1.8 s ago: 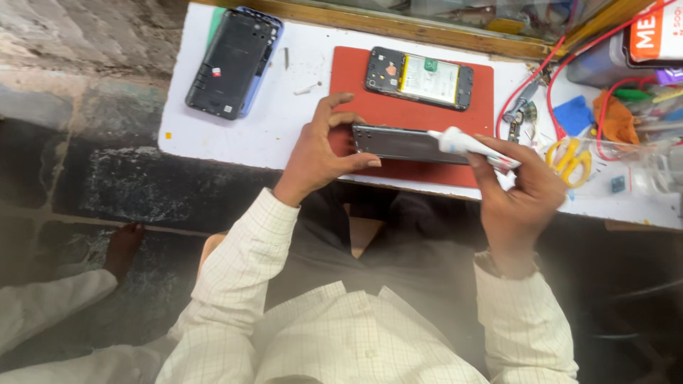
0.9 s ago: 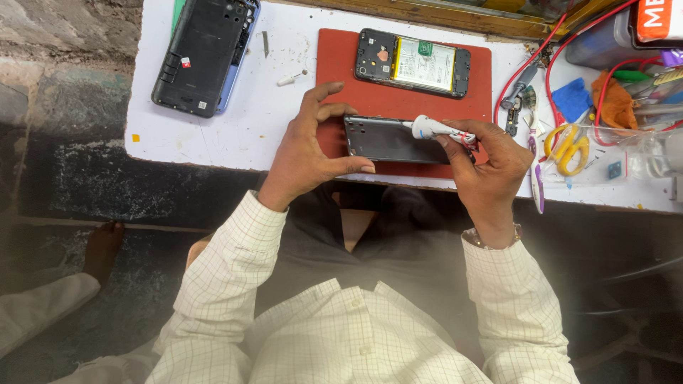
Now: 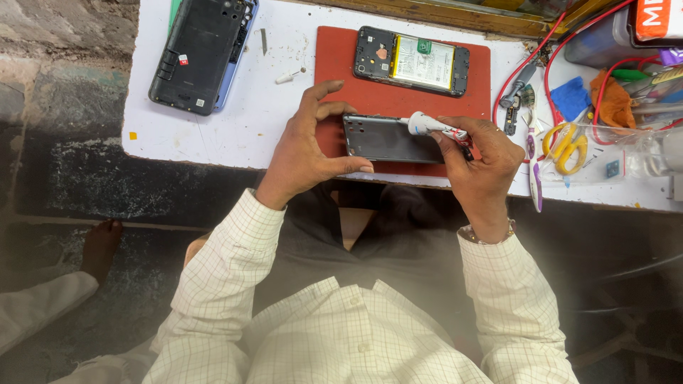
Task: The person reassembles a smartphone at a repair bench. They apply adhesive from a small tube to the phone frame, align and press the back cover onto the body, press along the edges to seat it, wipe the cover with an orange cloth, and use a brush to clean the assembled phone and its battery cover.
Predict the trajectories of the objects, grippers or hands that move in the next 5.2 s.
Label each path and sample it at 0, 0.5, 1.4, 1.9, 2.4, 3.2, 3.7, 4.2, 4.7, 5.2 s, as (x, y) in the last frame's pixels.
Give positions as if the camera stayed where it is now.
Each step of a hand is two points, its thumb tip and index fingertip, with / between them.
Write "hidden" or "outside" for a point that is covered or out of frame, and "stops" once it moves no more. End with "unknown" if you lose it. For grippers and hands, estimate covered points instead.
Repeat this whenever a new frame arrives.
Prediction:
white adhesive tube: (435, 128) (439, 132) (411, 141) (387, 123) (392, 116) (440, 136) (518, 168) (525, 185) outside outside
dark phone back cover: (403, 140) (407, 143) (410, 155) (397, 143) (397, 139) (416, 157) (452, 174) (465, 190) (519, 207) (613, 229)
left hand: (371, 174)/(335, 84) (372, 180)/(333, 84) (371, 193)/(327, 85) (357, 185)/(314, 71) (357, 182)/(312, 65) (371, 202)/(322, 81) (405, 216)/(360, 99) (420, 233)/(373, 114) (471, 242)/(434, 138) (568, 264)/(543, 170)
right hand: (435, 133)/(448, 118) (438, 137)/(452, 120) (415, 142)/(428, 123) (399, 128)/(411, 107) (403, 126)/(416, 104) (438, 142)/(455, 122) (498, 165)/(515, 148) (504, 178)/(525, 163) outside outside

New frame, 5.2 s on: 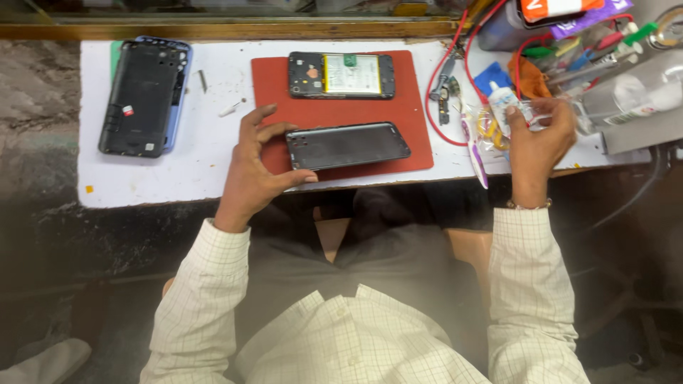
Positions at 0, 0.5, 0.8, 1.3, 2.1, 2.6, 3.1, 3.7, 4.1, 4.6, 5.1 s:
white adhesive tube: (507, 110) (539, 116) stops
dark phone back cover: (347, 146) (350, 160) (322, 153) (337, 157) (339, 165) (319, 164) (320, 166) (329, 157) (329, 158) (345, 149) (379, 163)
left hand: (318, 183)/(271, 107) (319, 202)/(262, 112) (290, 197)/(228, 102) (307, 198)/(246, 107) (305, 208)/(241, 113) (289, 209)/(223, 108) (283, 216)/(218, 111) (295, 202)/(229, 101) (297, 205)/(232, 101) (310, 196)/(254, 99) (338, 208)/(310, 122)
right hand: (513, 109)/(532, 105) (349, 137)/(351, 127) (320, 126)/(323, 119) (338, 126)/(338, 121) (346, 123)/(342, 116) (277, 138)/(284, 129) (286, 95)/(288, 93) (326, 138)/(286, 136) (323, 137)/(273, 139) (473, 88)/(463, 92) (404, 140)/(411, 121)

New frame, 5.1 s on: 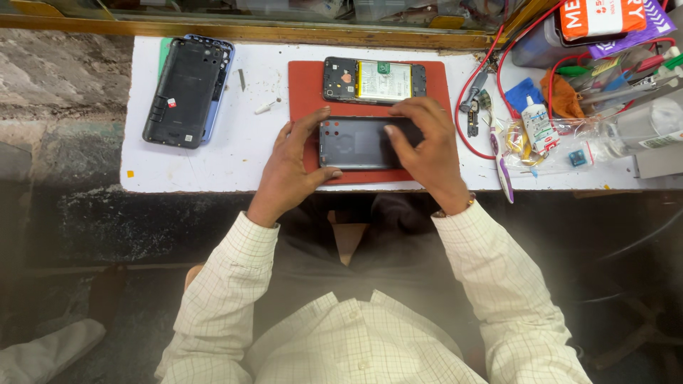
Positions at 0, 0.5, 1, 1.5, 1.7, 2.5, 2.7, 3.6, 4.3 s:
dark phone back cover: (372, 144) (379, 147) (397, 153) (396, 154) (391, 154) (387, 156) (386, 157) (398, 164) (416, 168)
left hand: (342, 176)/(326, 112) (345, 140)/(338, 112) (370, 133)/(365, 128) (369, 133)/(366, 129) (367, 133)/(363, 129) (359, 133)/(355, 130) (353, 133)/(352, 129) (391, 143)/(389, 138) (408, 147)/(404, 143)
right hand: (391, 129)/(395, 115) (389, 123)/(390, 116) (408, 129)/(409, 123) (405, 132)/(408, 128) (402, 132)/(404, 128) (397, 134)/(396, 129) (399, 135)/(395, 131) (412, 139)/(407, 126) (423, 147)/(426, 141)

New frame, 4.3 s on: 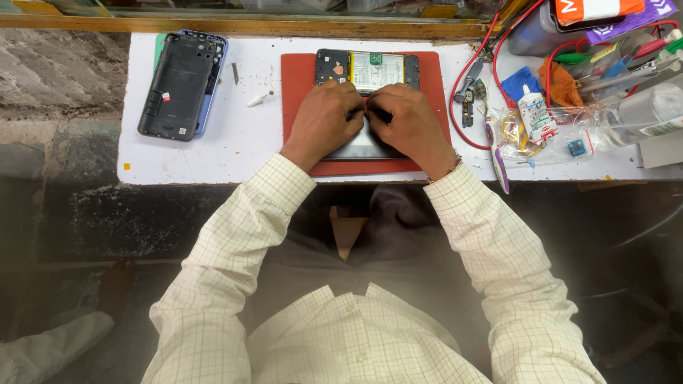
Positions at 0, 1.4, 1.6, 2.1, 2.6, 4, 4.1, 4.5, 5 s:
left hand: (360, 116)/(355, 112) (355, 111)/(351, 109) (354, 110)/(350, 109) (350, 107)/(348, 102) (341, 93)/(349, 87) (343, 117)/(339, 113) (341, 116)/(338, 112) (335, 114)/(336, 110) (330, 112)/(334, 109)
right hand: (370, 113)/(373, 107) (367, 113)/(368, 107) (384, 94)/(378, 90) (394, 112)/(388, 106) (363, 110)/(370, 105) (379, 117)/(382, 113) (377, 118)/(379, 114) (380, 120)/(377, 114) (411, 114)/(394, 107)

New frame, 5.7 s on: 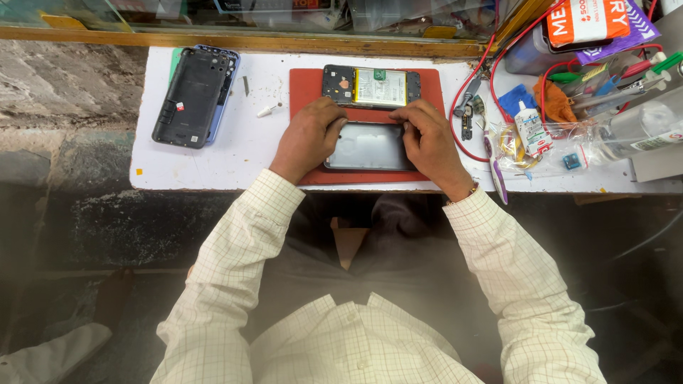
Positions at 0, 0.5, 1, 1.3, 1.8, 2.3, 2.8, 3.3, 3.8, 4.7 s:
dark phone back cover: (372, 146) (369, 141) (377, 146) (377, 147) (383, 155) (387, 150) (390, 150) (371, 145) (356, 165) (356, 204)
left hand: (343, 121)/(342, 118) (334, 108)/(337, 95) (356, 139)/(347, 112) (352, 132)/(346, 114) (361, 143)/(349, 137) (371, 143)/(353, 133) (378, 141)/(352, 131) (357, 133)/(332, 123) (325, 141)/(298, 116) (338, 168)/(313, 83)
right hand: (408, 124)/(394, 116) (406, 120)/(402, 111) (420, 134)/(421, 129) (415, 137)/(415, 119) (427, 149)/(429, 140) (430, 144)/(432, 135) (430, 147)/(430, 136) (417, 205)/(401, 146) (383, 127)/(383, 96) (398, 101)/(372, 93)

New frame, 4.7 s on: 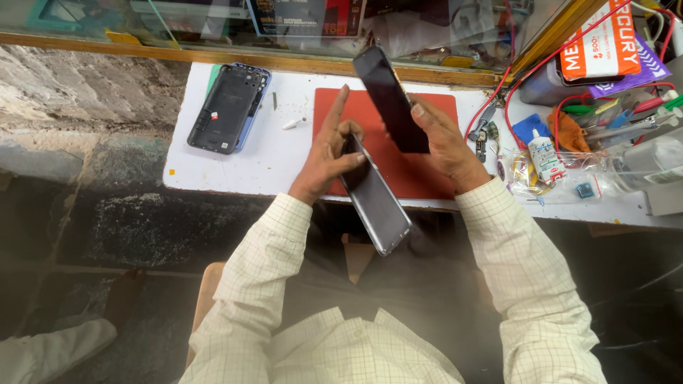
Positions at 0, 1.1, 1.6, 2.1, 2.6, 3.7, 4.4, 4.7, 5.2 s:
dark phone back cover: (375, 196) (337, 216) (372, 196) (383, 160) (377, 194) (382, 176) (390, 169) stops
smartphone body with exposed battery: (392, 100) (392, 110) (384, 122) (376, 126) stops
left hand: (361, 162)/(345, 89) (348, 182)/(381, 143) (359, 158)/(367, 116) (350, 139)/(338, 97) (343, 165)/(343, 136) (346, 149)/(344, 131) (351, 152)/(354, 142) (352, 149)/(356, 144) (357, 150)/(358, 146)
right hand: (417, 108)/(394, 102) (417, 111)/(389, 112) (388, 149)/(380, 103) (445, 117)/(426, 118) (434, 136)/(413, 136) (439, 156)/(401, 152) (428, 148)/(419, 138) (428, 143)/(413, 136) (424, 146)/(409, 138)

